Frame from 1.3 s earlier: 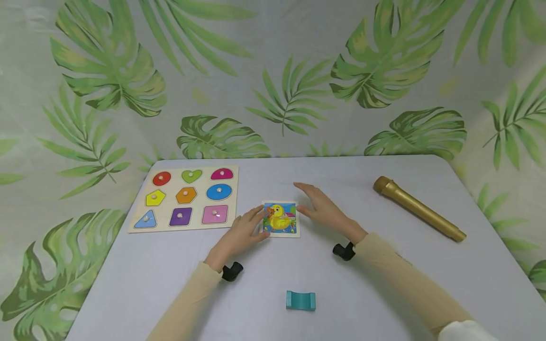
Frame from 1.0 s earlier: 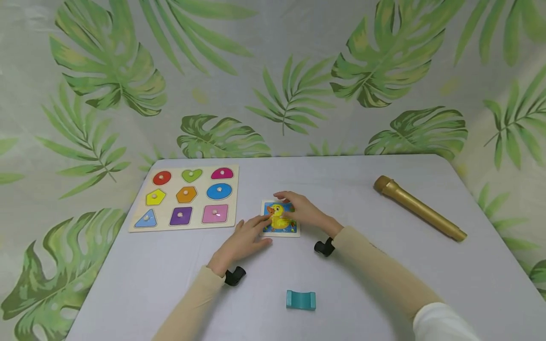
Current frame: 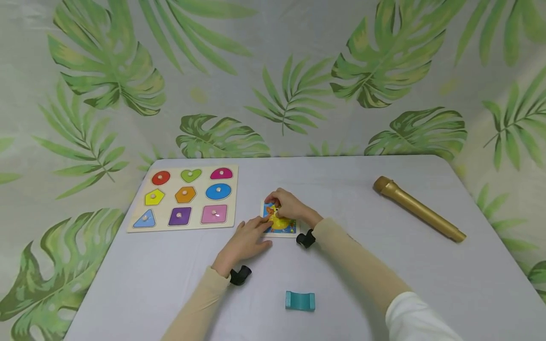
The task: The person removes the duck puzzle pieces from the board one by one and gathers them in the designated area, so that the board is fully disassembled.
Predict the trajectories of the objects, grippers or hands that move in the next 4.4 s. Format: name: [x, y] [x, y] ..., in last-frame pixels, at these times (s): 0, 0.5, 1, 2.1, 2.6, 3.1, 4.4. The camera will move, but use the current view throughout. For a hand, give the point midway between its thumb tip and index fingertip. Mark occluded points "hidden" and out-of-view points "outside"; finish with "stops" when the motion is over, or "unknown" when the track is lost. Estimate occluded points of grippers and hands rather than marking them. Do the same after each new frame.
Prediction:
blue corner puzzle piece with orange beak: [269, 207] [269, 205] [290, 198] hidden [310, 203] stops
puzzle piece with duck head: [278, 210] [278, 210] [278, 210] [278, 210] [279, 208] [281, 204] [322, 204]
right hand: [276, 208] [271, 205] [296, 194] [291, 204] [280, 211] [283, 205] [328, 200]

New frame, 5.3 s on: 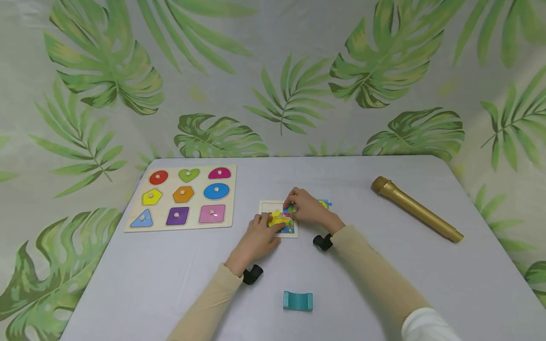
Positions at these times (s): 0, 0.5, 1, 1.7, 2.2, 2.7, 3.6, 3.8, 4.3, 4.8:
blue and green corner puzzle piece: [290, 208] [289, 208] [305, 203] [336, 204] stops
pink and yellow puzzle piece with duck tail: [288, 219] [288, 219] [288, 219] [288, 219] [288, 219] [288, 219] [289, 217] [300, 214] [338, 218] [335, 218]
right hand: [291, 213] [290, 206] [306, 197] [339, 200] [336, 200] [296, 215] [294, 211] [305, 208] [340, 212] [339, 214]

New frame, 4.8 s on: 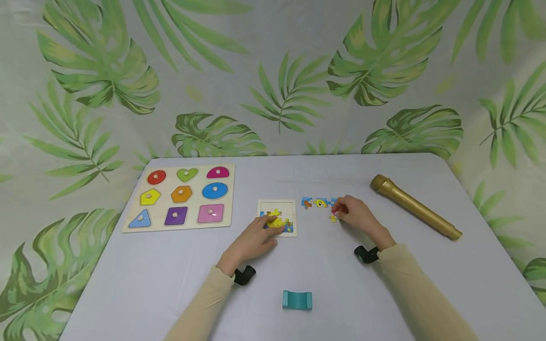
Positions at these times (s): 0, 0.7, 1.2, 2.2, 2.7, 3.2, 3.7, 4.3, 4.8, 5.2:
yellow puzzle piece with duck body: [277, 217] [277, 217] [276, 216] [305, 212] [319, 216] stops
blue edge puzzle piece with duck chest: [265, 214] [265, 214] [265, 214] [265, 214] [265, 214] [265, 214] [265, 214] [267, 217] [267, 213] [297, 212]
right hand: [338, 213] [292, 212] [283, 213] [309, 204] [324, 209] [324, 209] [294, 209] [273, 211] [272, 208] [299, 208]

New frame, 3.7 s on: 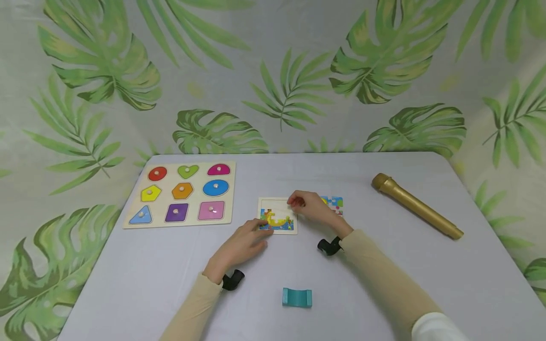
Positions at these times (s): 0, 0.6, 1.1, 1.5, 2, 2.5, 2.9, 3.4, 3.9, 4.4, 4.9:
blue edge puzzle piece with duck chest: [266, 214] [267, 214] [268, 211] [298, 210] [305, 214] hidden hidden hidden [307, 215] stops
blue corner puzzle piece with water and flower: [288, 225] [288, 225] [288, 225] [288, 225] [288, 225] [288, 225] [288, 225] [288, 225] [311, 221] [341, 230] [339, 231]
right hand: [294, 206] [274, 209] [273, 206] [300, 206] [310, 210] [302, 213] [290, 220] [290, 218] [316, 214] [342, 222] [339, 225]

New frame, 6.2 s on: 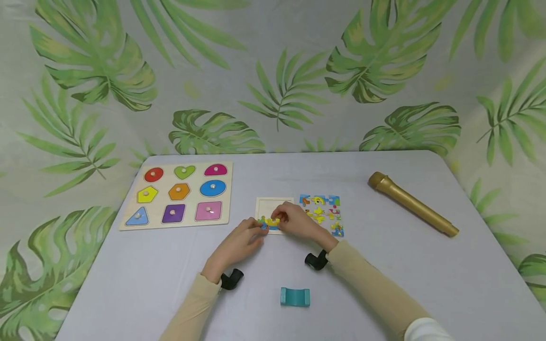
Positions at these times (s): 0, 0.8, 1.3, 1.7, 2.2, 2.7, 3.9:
yellow and blue puzzle piece with duck belly: [274, 224] [307, 223] [318, 228] stops
blue corner puzzle piece with green reeds: [264, 224] [264, 224] [264, 224] [264, 224] [264, 224] [263, 223] [304, 227]
right hand: [280, 221] [312, 218] [323, 225] [316, 223] [280, 219] [268, 221] [307, 219]

